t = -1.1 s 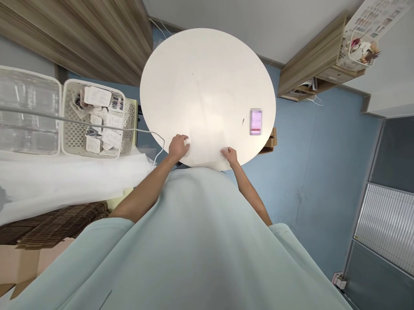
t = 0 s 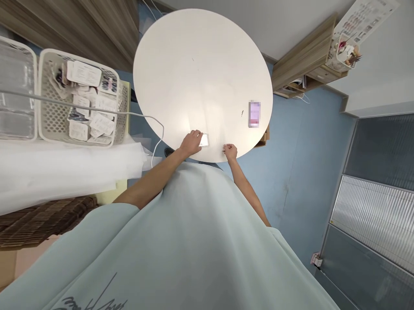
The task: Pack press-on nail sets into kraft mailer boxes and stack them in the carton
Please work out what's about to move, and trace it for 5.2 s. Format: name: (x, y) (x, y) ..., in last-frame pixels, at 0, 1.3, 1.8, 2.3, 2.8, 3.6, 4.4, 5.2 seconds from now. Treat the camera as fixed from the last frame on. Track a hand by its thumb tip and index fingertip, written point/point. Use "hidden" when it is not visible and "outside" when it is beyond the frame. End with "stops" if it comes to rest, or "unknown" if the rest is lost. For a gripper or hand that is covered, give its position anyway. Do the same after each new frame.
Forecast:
white foam wrap sheet: (207, 112) (197, 112) (196, 112) (196, 113) (199, 117) (194, 114) (197, 117) (198, 130)
left hand: (199, 146)/(203, 135) (195, 143)/(195, 143) (195, 143)/(194, 144) (195, 142)/(194, 136) (201, 157)/(204, 142) (198, 144)/(193, 136) (194, 137)/(188, 125) (199, 156)/(198, 145)
right hand: (224, 145)/(225, 145) (197, 150)/(196, 151) (207, 142)/(209, 141) (204, 141)/(206, 142) unknown

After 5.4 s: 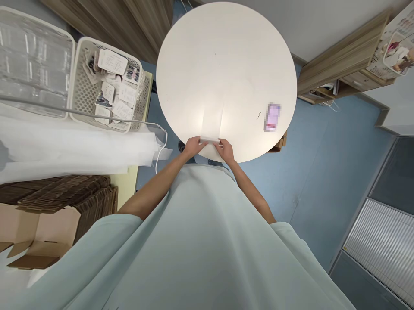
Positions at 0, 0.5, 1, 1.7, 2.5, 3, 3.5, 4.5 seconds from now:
white foam wrap sheet: (212, 123) (211, 122) (211, 119) (212, 131) (211, 127) (211, 125) (209, 142) (207, 138)
left hand: (207, 143)/(206, 141) (205, 138)/(204, 140) (206, 138)/(213, 130) (206, 156)/(209, 146) (205, 139)/(202, 141) (205, 142)/(211, 134) (206, 158)/(208, 147) (201, 140)/(198, 142)
right hand: (214, 143)/(214, 141) (216, 137)/(219, 135) (216, 139)/(211, 131) (211, 155)/(210, 146) (214, 137)/(217, 132) (212, 143)/(211, 133) (210, 159)/(209, 148) (216, 139)/(211, 135)

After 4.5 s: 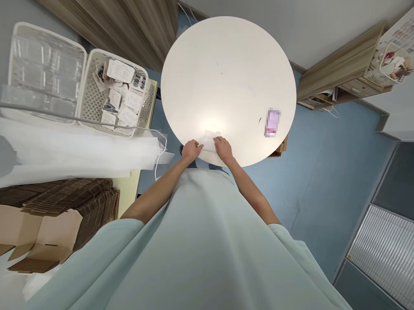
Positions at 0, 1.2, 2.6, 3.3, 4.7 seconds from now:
white foam wrap sheet: (208, 142) (192, 139) stops
kraft mailer box: (39, 239) (39, 239) outside (3, 247) (180, 148)
left hand: (203, 144)/(199, 146) (182, 149)/(184, 148) (84, 225)/(77, 218) (70, 219)/(83, 209) (195, 165)/(207, 161)
right hand: (217, 144)/(212, 140) (210, 150)/(211, 150) (90, 223)/(96, 217) (110, 214)/(100, 202) (229, 152)/(231, 142)

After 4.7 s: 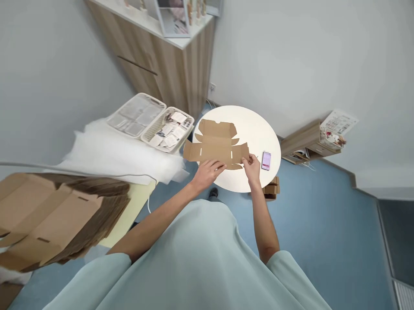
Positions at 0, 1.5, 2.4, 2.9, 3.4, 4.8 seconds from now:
kraft mailer box: (216, 148) (237, 160) stops
left hand: (217, 168)/(225, 167) (223, 175)/(223, 169) (225, 173)/(225, 162) (217, 166)/(216, 167) (227, 169)/(224, 168) (228, 178)/(227, 162)
right hand: (242, 158)/(243, 155) (237, 170)/(242, 160) (235, 177)/(240, 164) stops

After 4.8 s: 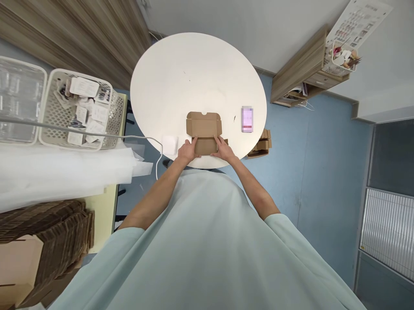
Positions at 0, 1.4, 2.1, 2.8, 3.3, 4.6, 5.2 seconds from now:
white foam wrap sheet: (170, 145) (170, 145) (170, 145) (168, 143) (165, 142) (206, 142) (207, 135)
left hand: (201, 156)/(196, 135) (200, 157)/(196, 137) (200, 157)/(197, 138) (174, 144)/(164, 138) (175, 145)/(165, 141) (203, 146)/(198, 144) (200, 141)/(197, 139)
right hand: (211, 155)/(213, 135) (216, 148)/(218, 147) (219, 148)/(218, 149) (221, 144)/(224, 148) (214, 143)/(216, 148) (213, 146)/(211, 147) (214, 141)/(215, 146)

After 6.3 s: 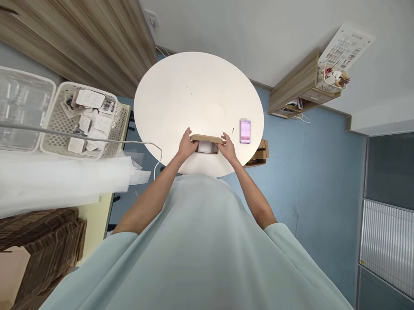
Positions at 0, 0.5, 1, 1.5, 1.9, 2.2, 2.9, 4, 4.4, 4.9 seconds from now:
kraft mailer box: (208, 143) (206, 145) (206, 149) (205, 151) (205, 151) (205, 151) (206, 150) (210, 156) stops
left hand: (199, 143)/(190, 126) (195, 156)/(191, 142) (193, 160)/(195, 153) (192, 157)/(194, 160) (192, 159)/(193, 158) (193, 158)/(192, 157) (195, 157)/(195, 156) (199, 157)/(197, 151) stops
right hand: (216, 142)/(222, 131) (218, 155)/(220, 145) (219, 160)/(217, 154) (219, 158)/(217, 157) (220, 159)/(218, 157) (220, 158)/(218, 156) (219, 156)/(218, 153) (223, 157)/(222, 152) (223, 157)/(223, 152) (222, 154)/(222, 151)

